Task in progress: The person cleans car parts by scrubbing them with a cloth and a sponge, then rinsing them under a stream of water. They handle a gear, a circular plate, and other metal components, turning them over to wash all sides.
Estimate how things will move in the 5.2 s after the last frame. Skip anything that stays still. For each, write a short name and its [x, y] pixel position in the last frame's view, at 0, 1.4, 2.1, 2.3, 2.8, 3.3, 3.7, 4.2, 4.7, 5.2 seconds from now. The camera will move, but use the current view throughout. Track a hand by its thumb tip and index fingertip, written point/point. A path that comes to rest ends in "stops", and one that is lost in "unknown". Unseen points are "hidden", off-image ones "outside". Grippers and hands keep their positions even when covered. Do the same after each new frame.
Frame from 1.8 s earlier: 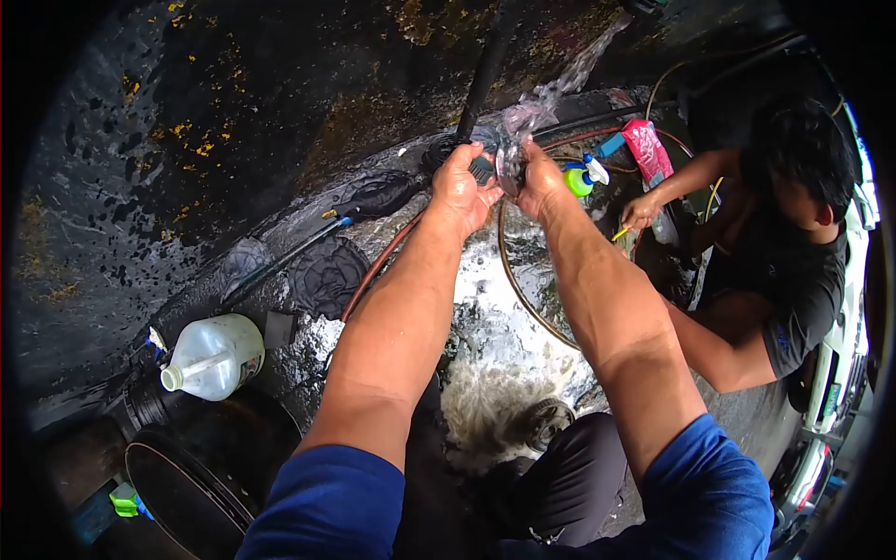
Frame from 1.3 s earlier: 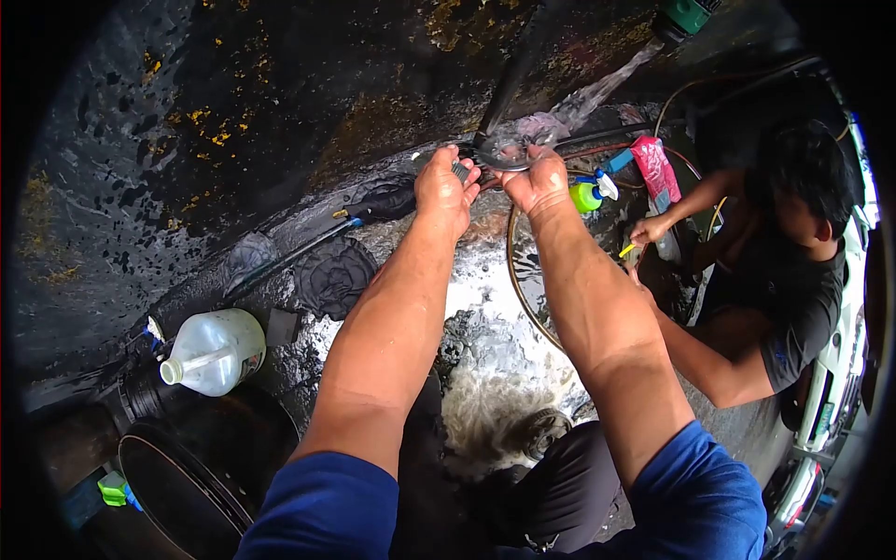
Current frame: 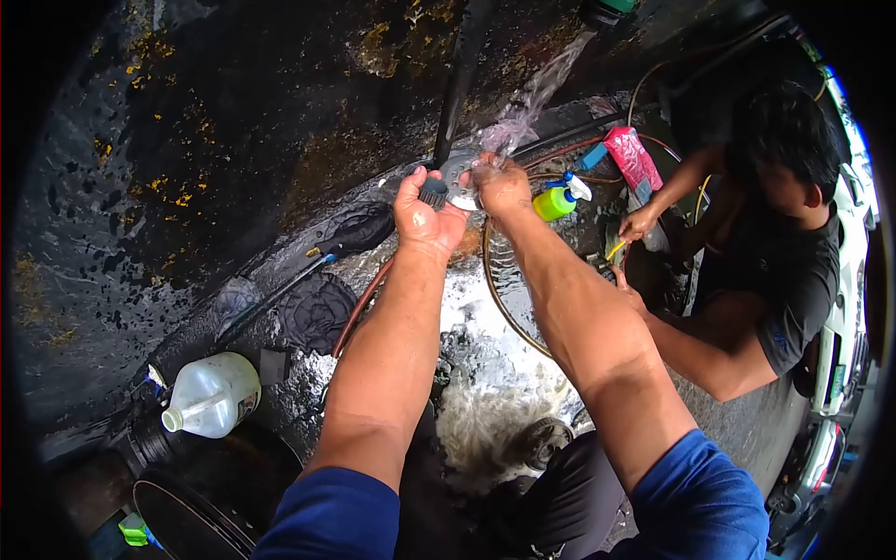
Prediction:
small dark metal gear: [434, 192] [432, 175] [441, 180] [444, 184] [436, 185] [406, 192] [442, 196] [488, 173] [496, 188] [487, 190]
round metal plate with holes: [463, 192] hidden [487, 178] [486, 184] [476, 181] [458, 178] [485, 201] [538, 351] [534, 378] [535, 386]
left hand: [422, 169]/[438, 176] [417, 156]/[442, 159] [420, 160]/[445, 165] [427, 161]/[444, 170] [421, 158]/[433, 166] [389, 168]/[403, 177] [426, 179]/[444, 178] [498, 166]/[489, 161] [487, 167]/[486, 166] [479, 167]/[485, 168]
right hand: [479, 163]/[471, 157] [448, 163]/[456, 149] [512, 167]/[512, 161] [513, 164]/[495, 165] [499, 157]/[481, 157] [488, 155]/[467, 152] [497, 174]/[490, 169] [542, 333]/[534, 326] [533, 365]/[524, 357] [533, 374]/[525, 366]

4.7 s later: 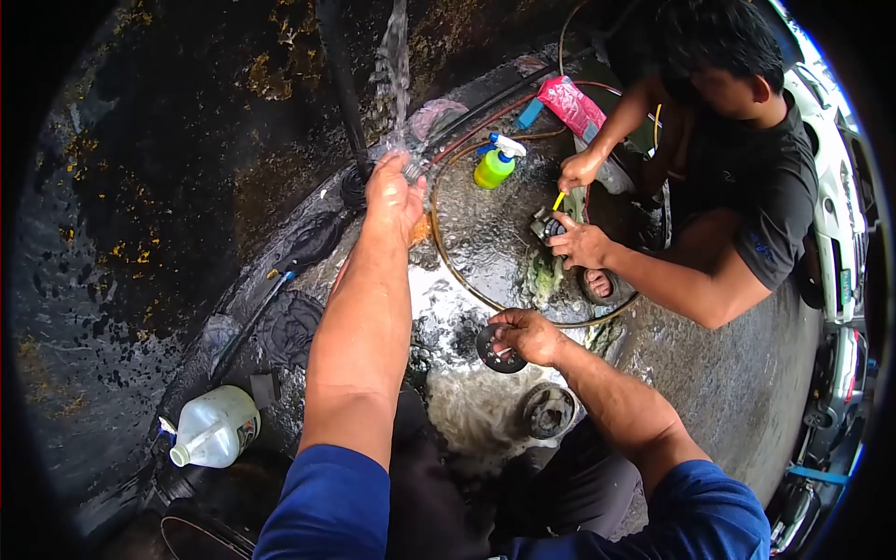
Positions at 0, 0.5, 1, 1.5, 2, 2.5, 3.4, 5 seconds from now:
small dark metal gear: [414, 168] [406, 173] [407, 167] [413, 164] [412, 159] [390, 158] [418, 166] hidden
left hand: [399, 151]/[400, 150] [391, 153]/[398, 152] [390, 152]/[411, 155] [401, 148]/[410, 152] [397, 154]/[410, 146] [369, 163]/[404, 158] [409, 149]/[405, 145] [289, 301]/[299, 300]
right hand: [498, 333]/[489, 327] [502, 342]/[493, 336] [502, 345]/[493, 337] [500, 349]/[491, 340] [499, 349]/[489, 341] [499, 349]/[489, 343] [498, 349]/[488, 342] [334, 322]/[315, 318]

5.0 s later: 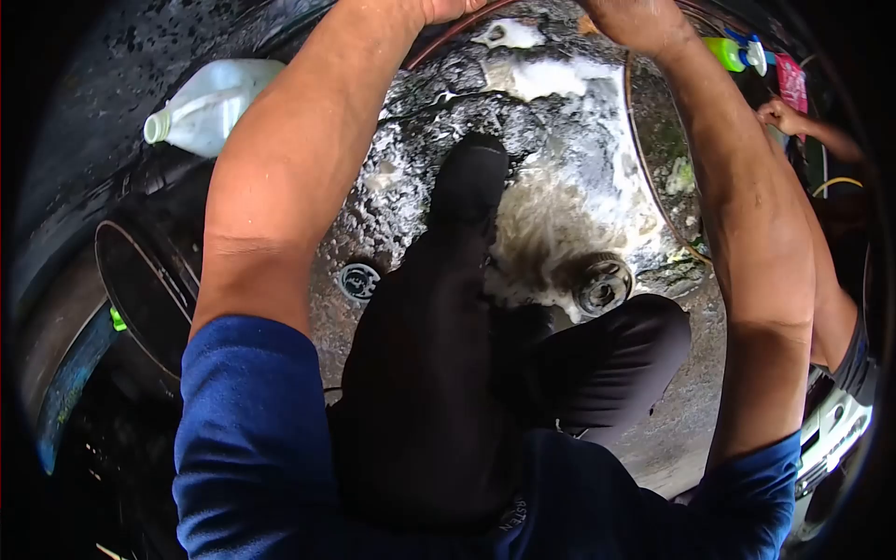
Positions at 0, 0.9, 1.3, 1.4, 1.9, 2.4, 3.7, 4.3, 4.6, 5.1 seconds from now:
round metal plate with holes: hidden [361, 266] [358, 271] [358, 271] [355, 281] [357, 283] [357, 283] hidden hidden hidden
large grey toothed gear hub: [601, 284] [601, 284] [601, 284] [602, 289] [598, 289] [613, 177] outside outside outside outside
left hand: outside [355, 293]/[352, 284] [357, 296]/[347, 282] [358, 296]/[346, 281] [367, 302]/[340, 281] [348, 259]/[325, 238] [449, 111]/[445, 98] unknown
right hand: [539, 1]/outside [614, 178]/[611, 168] [605, 278]/[611, 266] [610, 288]/[616, 273] [605, 293]/[607, 278] [634, 182]/[650, 188] unknown

